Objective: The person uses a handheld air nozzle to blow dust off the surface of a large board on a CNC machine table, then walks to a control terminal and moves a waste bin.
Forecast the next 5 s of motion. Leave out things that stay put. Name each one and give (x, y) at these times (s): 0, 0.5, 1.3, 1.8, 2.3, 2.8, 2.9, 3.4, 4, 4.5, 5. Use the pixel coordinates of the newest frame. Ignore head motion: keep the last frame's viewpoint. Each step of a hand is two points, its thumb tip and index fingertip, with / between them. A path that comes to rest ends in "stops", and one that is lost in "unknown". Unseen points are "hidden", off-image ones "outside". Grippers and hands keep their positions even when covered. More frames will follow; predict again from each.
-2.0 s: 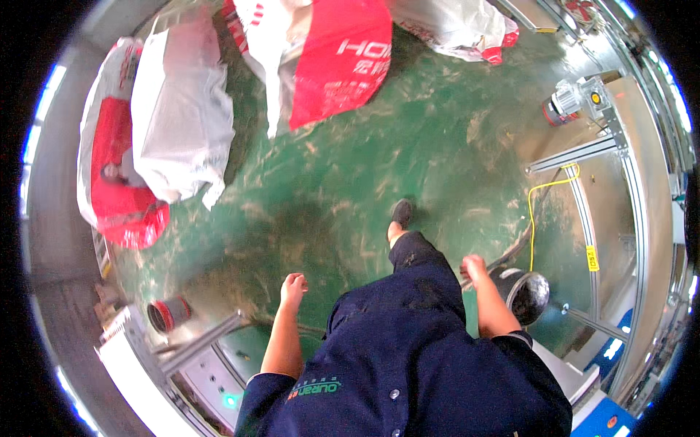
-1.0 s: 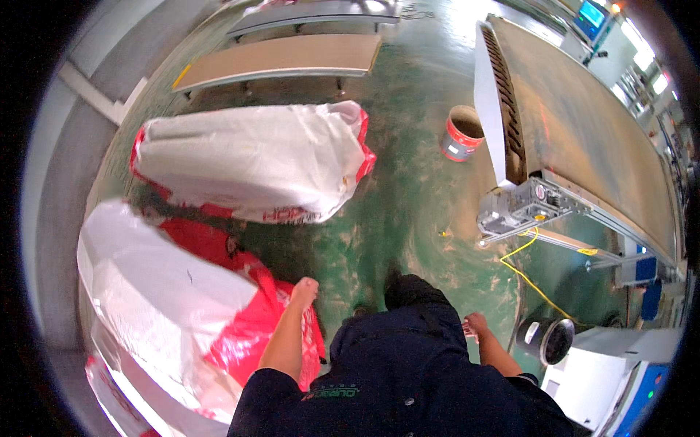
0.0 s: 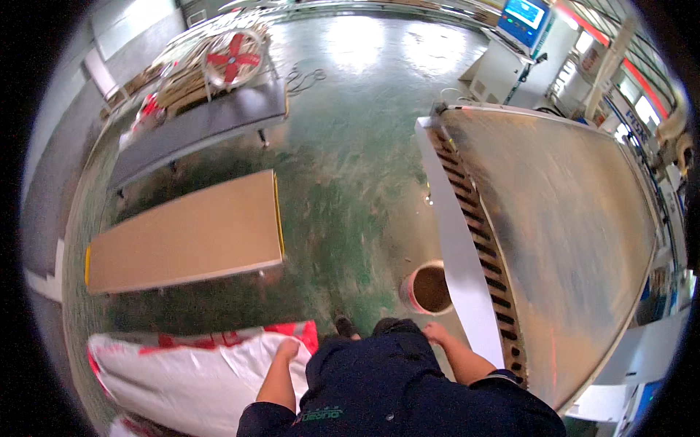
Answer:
metal air blow gun: hidden (461, 120) (461, 120) (461, 120) (461, 120) (461, 120) (461, 120) (463, 123) (459, 78) (462, 65) (464, 61)
translucent yellowish air hose: hidden (458, 114) (458, 114) (458, 114) (458, 114) (458, 114) (458, 114) (458, 114) (465, 101) (458, 87) (467, 81)
left hand: (297, 347)/(297, 347) (277, 226)/(277, 232) (320, 72)/(320, 73) (350, 70)/(348, 74) (428, 63)/(427, 64) (451, 100)/(456, 103) (456, 111)/(461, 112) (455, 120)/(457, 120) (456, 74)/(455, 74) (463, 60)/(458, 62) (464, 64)/(461, 67)
right hand: (423, 329)/(425, 331) (385, 230)/(389, 237) (393, 146)/(392, 147) (420, 82)/(419, 85) (408, 87)/(408, 92) (424, 78)/(426, 84) (432, 79)/(432, 84) (433, 79)/(432, 83) (453, 73)/(451, 73) (459, 64)/(457, 67) (459, 54)/(460, 56)

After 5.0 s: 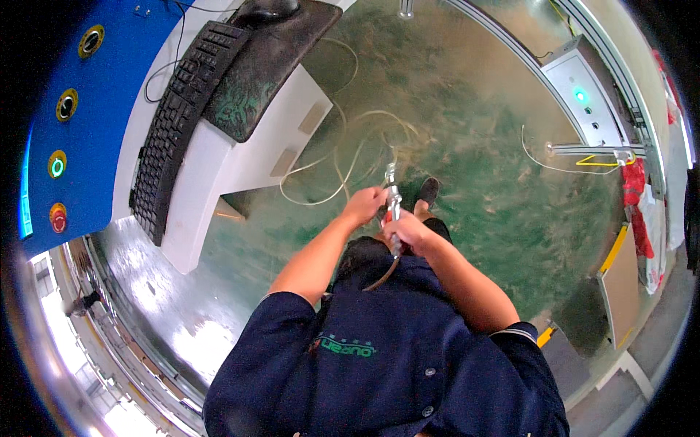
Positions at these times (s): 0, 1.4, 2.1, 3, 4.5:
metal air blow gun: (393, 200) (420, 133) (449, 114) (489, 109) (450, 160)
translucent yellowish air hose: (345, 169) (320, 215) (324, 205) (339, 202) (346, 200)
left hand: (389, 195)/(385, 198) (318, 290)/(319, 292) (310, 279)/(310, 286) (313, 293)/(319, 296) (322, 282)/(327, 286)
right hand: (385, 230)/(385, 223) (410, 141)/(412, 152) (441, 123)/(440, 129) (479, 113)/(479, 121) (445, 170)/(449, 175)

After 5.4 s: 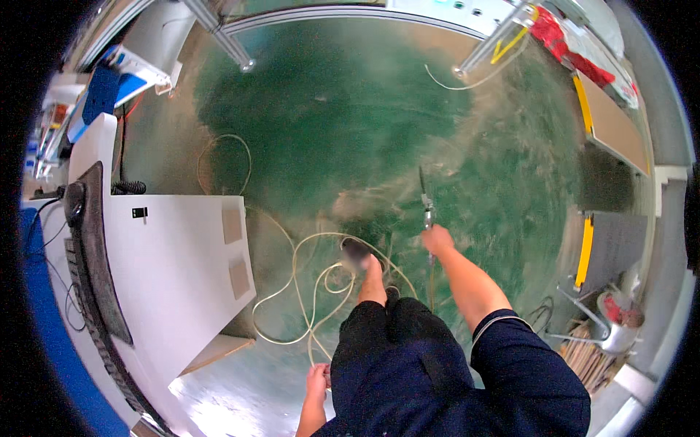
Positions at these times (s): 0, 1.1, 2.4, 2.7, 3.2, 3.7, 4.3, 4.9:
metal air blow gun: (429, 216) (470, 376) (542, 356) (557, 333) (584, 293) (606, 232) (612, 173) (616, 123)
translucent yellowish air hose: (319, 284) (355, 352) (473, 356) (489, 341) (508, 301) (544, 264) (579, 209) (587, 157)
left hand: (322, 366)/(327, 366) (328, 384)/(329, 383) (395, 380)/(396, 378) (425, 363)/(428, 361) (454, 325)/(453, 323) (491, 307)/(490, 306) (545, 254)/(543, 255) (571, 193)/(568, 194)
right hand: (426, 232)/(432, 234) (456, 385)/(455, 385) (536, 363)/(533, 362) (550, 342)/(546, 344) (580, 303)/(576, 303) (605, 242)/(601, 241) (613, 184)/(609, 185) (617, 132)/(615, 134)

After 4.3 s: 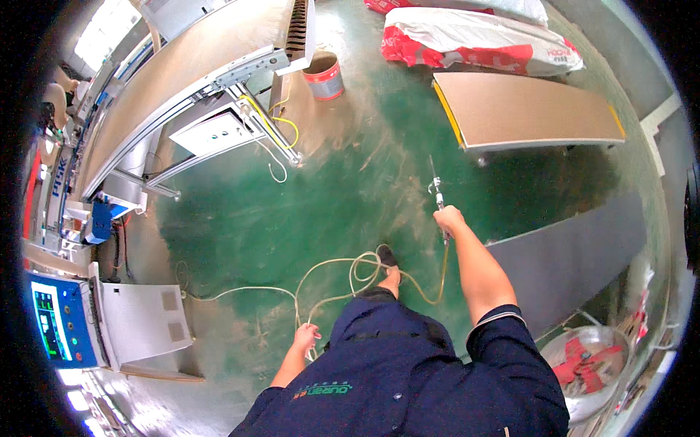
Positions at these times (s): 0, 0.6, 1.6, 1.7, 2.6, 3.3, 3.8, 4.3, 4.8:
metal air blow gun: (440, 199) (441, 118) (430, 22) (420, 19) (383, 31) (393, 58) (400, 78) (397, 74) (388, 83)
translucent yellowish air hose: (350, 275) (337, 212) (366, 97) (364, 92) (352, 66) (348, 73) (352, 96) (352, 91) (374, 85)
red and grey waste bucket: (324, 76) (324, 76) (324, 76) (324, 76) (324, 76) (324, 76) (317, 77) (322, 69) (355, 61)
left hand: (315, 327)/(316, 329) (322, 262)/(324, 264) (348, 165)/(349, 170) (348, 155)/(349, 160) (352, 96)/(349, 103) (333, 86)/(324, 92) (321, 83)/(324, 84) (326, 75)/(327, 75) (356, 67)/(360, 68)
right hand: (440, 216)/(443, 217) (443, 131)/(446, 136) (425, 29)/(427, 31) (415, 25)/(417, 28) (381, 37)/(384, 37) (397, 56)/(395, 60) (402, 72)/(401, 78) (397, 70)/(396, 74) (392, 77)/(396, 84)

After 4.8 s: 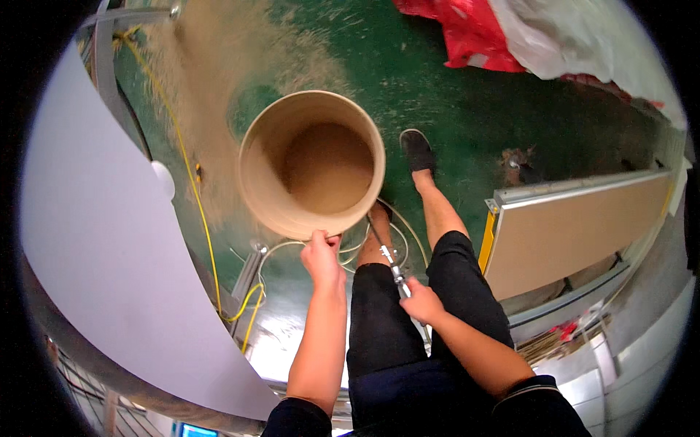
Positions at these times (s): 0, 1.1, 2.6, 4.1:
metal air blow gun: (397, 273) (418, 263) (331, 396) outside
translucent yellowish air hose: (366, 243) (380, 221) (338, 397) (248, 427)
red and grey waste bucket: (313, 166) (558, 150) hidden hidden
left hand: (322, 228)/(332, 232) (541, 173)/(532, 180) (422, 368)/(433, 358) (283, 377)/(277, 372)
right hand: (405, 300)/(410, 289) (416, 304)/(412, 292) (351, 397)/(348, 392) (197, 436)/(192, 435)

